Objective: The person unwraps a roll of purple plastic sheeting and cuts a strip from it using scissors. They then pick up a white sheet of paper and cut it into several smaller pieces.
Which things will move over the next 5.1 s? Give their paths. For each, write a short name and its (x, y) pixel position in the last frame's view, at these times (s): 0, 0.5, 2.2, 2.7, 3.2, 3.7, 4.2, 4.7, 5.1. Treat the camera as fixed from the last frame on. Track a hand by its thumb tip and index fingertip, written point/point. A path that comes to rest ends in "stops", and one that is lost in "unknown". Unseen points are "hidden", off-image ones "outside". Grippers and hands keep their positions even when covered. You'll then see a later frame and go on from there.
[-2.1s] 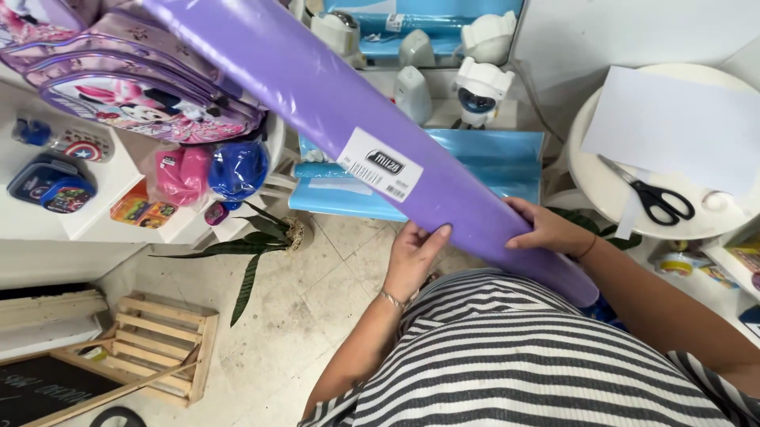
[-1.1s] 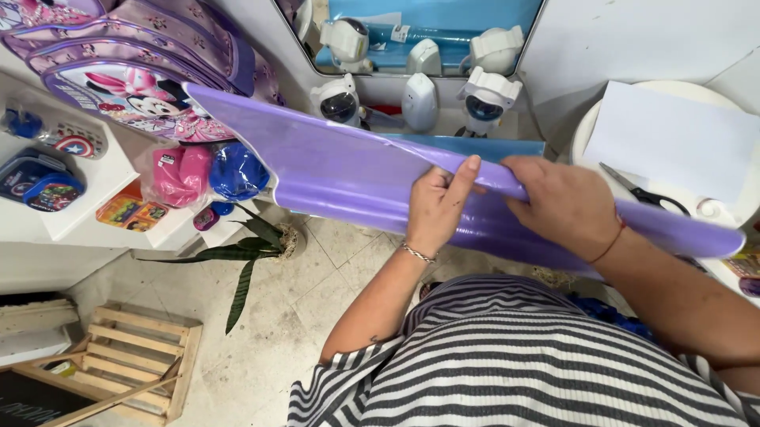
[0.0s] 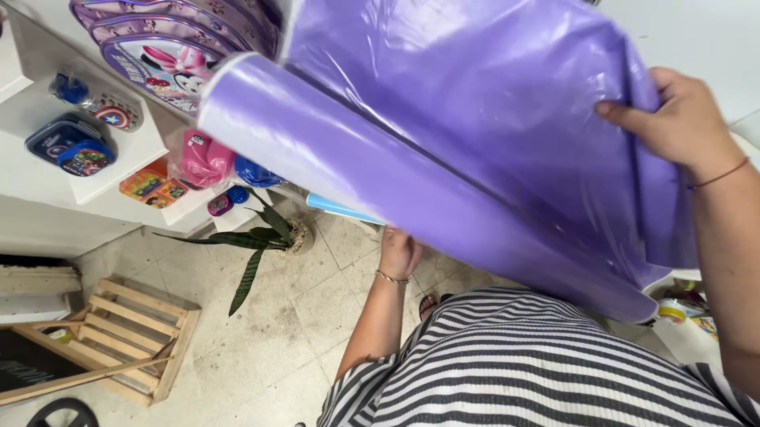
purple plastic sheeting roll: (451, 154) (452, 206) (457, 157) (460, 140) (457, 158) (457, 142) (477, 152) (462, 160) (461, 162)
left hand: (420, 216)/(418, 237) (431, 229)/(427, 219) (346, 257)/(350, 252) (373, 233)/(371, 231) (401, 228)/(396, 240) (406, 206)/(400, 210) (393, 204)/(387, 209) (387, 220)/(383, 220) (402, 213)/(384, 212)
right hand: (600, 110)/(627, 106) (523, 181)/(516, 152) unknown

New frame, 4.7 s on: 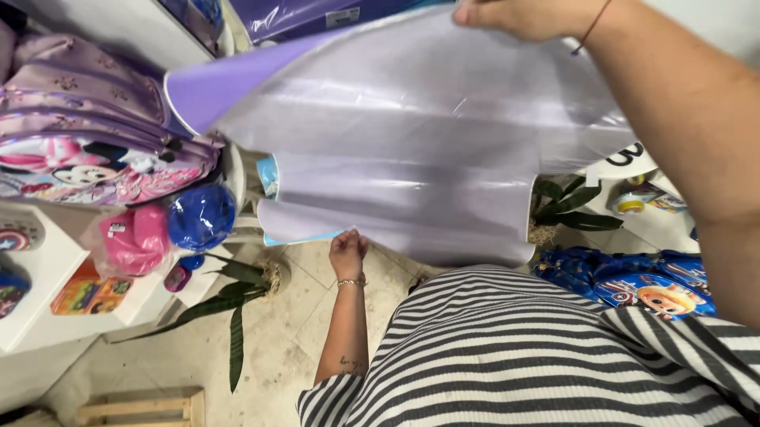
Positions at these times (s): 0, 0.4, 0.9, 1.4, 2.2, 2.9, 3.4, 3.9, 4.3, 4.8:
purple plastic sheeting roll: (404, 142) (404, 147) (390, 169) (395, 177) (402, 147) (382, 151) (416, 163) (432, 166) (430, 156) (429, 166)
black-handled scissors: (623, 154) (623, 154) (623, 154) (623, 154) (623, 154) (623, 154) (594, 134) (580, 149) (607, 128) (607, 134)
left hand: (355, 228)/(351, 230) (368, 217)/(349, 221) (284, 179)/(311, 171) (281, 158)/(282, 171) (224, 122)/(222, 129) (478, 139)/(484, 114) (490, 136)/(492, 131) (497, 130)/(499, 130) (510, 117)/(511, 117) (528, 122)/(524, 126)

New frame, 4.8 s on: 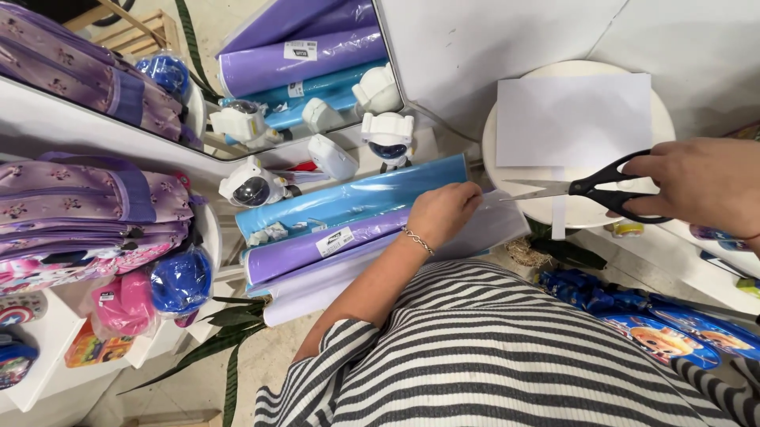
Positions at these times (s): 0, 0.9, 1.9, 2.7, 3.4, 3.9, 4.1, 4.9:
purple plastic sheeting roll: (378, 247) (378, 251) (376, 250) (376, 252) (372, 253) (365, 255) (362, 255) (377, 255)
black-handled scissors: (578, 187) (551, 181) (525, 184) (496, 194) (483, 195) (465, 207) (455, 213) (430, 231)
left hand: (477, 198)/(476, 198) (473, 195)/(477, 197) (471, 191)/(474, 192) (480, 192)/(482, 184) (470, 183)/(472, 180) (467, 182)/(468, 176) (467, 181)/(468, 174) (382, 243)/(384, 228)
right hand: (627, 203)/(630, 171) (597, 179)/(625, 175) (569, 184)/(588, 174) (536, 192)/(551, 185) (516, 193)/(529, 186) (493, 215)/(504, 198) (476, 223)/(485, 201) (453, 238)/(457, 223)

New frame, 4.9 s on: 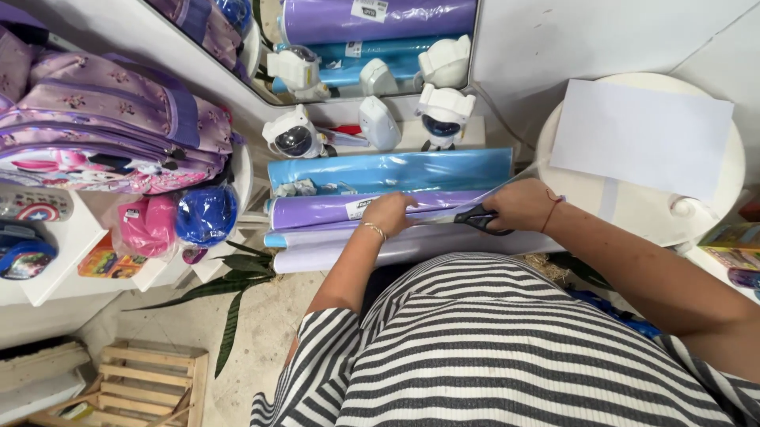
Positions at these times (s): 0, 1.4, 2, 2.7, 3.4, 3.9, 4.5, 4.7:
black-handled scissors: (463, 218) (449, 210) (444, 208) (430, 212) (518, 184) (600, 151) (677, 154) (579, 170)
left hand: (414, 219)/(419, 205) (399, 212)/(399, 211) (400, 212)/(397, 209) (423, 204)/(421, 200) (427, 209)/(428, 205) (484, 210)/(483, 204) (416, 222)/(418, 219) (406, 219)/(408, 219)
right hand: (488, 228)/(496, 215) (475, 223)/(477, 205) (471, 218)/(472, 204) (456, 225)/(462, 207) (521, 207)/(537, 204) (552, 182)/(567, 179) (646, 158)/(651, 167) (565, 192)/(575, 199)

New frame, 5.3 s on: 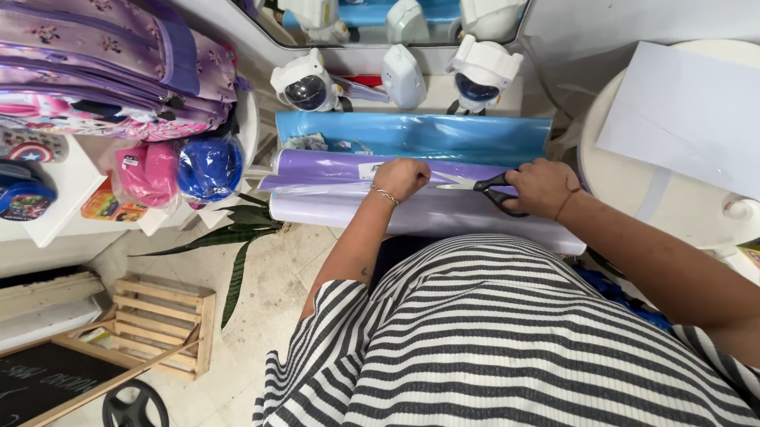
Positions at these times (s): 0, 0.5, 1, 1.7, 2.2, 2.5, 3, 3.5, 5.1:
purple plastic sheeting roll: (422, 202) (422, 204) (421, 202) (412, 195) (403, 188) (403, 189) (399, 187) stops
black-handled scissors: (481, 185) (457, 177) (444, 174) (416, 166) (411, 162) (402, 157) (385, 150) (362, 146) (318, 135)
clear plastic strip: hidden hidden hidden hidden hidden hidden hidden (385, 113) (352, 80)
left hand: (425, 181)/(428, 178) (427, 174)/(428, 172) (437, 164)/(438, 162) (375, 161)/(376, 139) (364, 156)/(366, 156) (364, 150)/(365, 149) (361, 141)/(362, 140) (364, 125)/(367, 124) (339, 97)/(341, 94)
right hand: (504, 207)/(516, 184) (481, 196)/(491, 178) (464, 188)/(471, 170) (435, 180)/(444, 166) (430, 179)/(442, 166) (419, 174)/(431, 163) (400, 165)/(410, 155) (364, 155)/(378, 143) (373, 179)/(387, 168)

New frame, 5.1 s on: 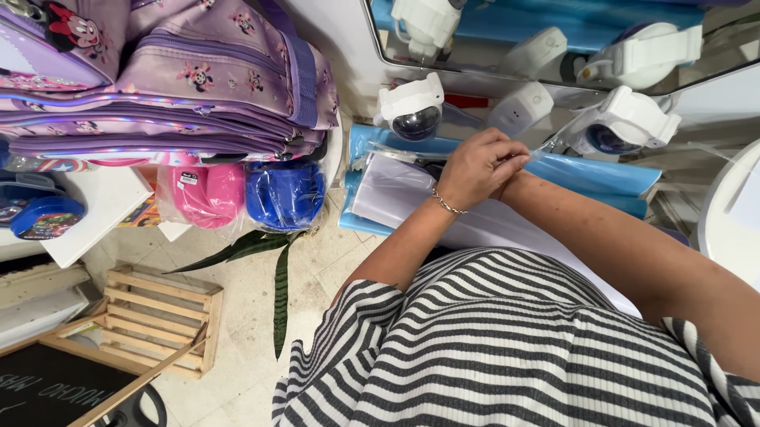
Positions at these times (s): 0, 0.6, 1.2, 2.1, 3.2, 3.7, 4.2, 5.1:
black-handled scissors: (432, 170) (420, 166) (676, 245) outside outside outside outside outside
white sheet of paper: (748, 199) (748, 199) (748, 199) (748, 199) (748, 199) (748, 199) (748, 199) outside
clear plastic strip: (549, 142) (586, 146) (719, 170) outside outside outside (744, 190) hidden
left hand: (524, 158)/(526, 154) (555, 158)/(559, 151) (656, 208)/(658, 190) outside (731, 196)/(729, 189) outside/(729, 216) (730, 228)/(722, 213) outside
right hand: (503, 231)/(515, 217) (452, 208)/(462, 197) (673, 273)/(674, 269) outside outside outside outside outside

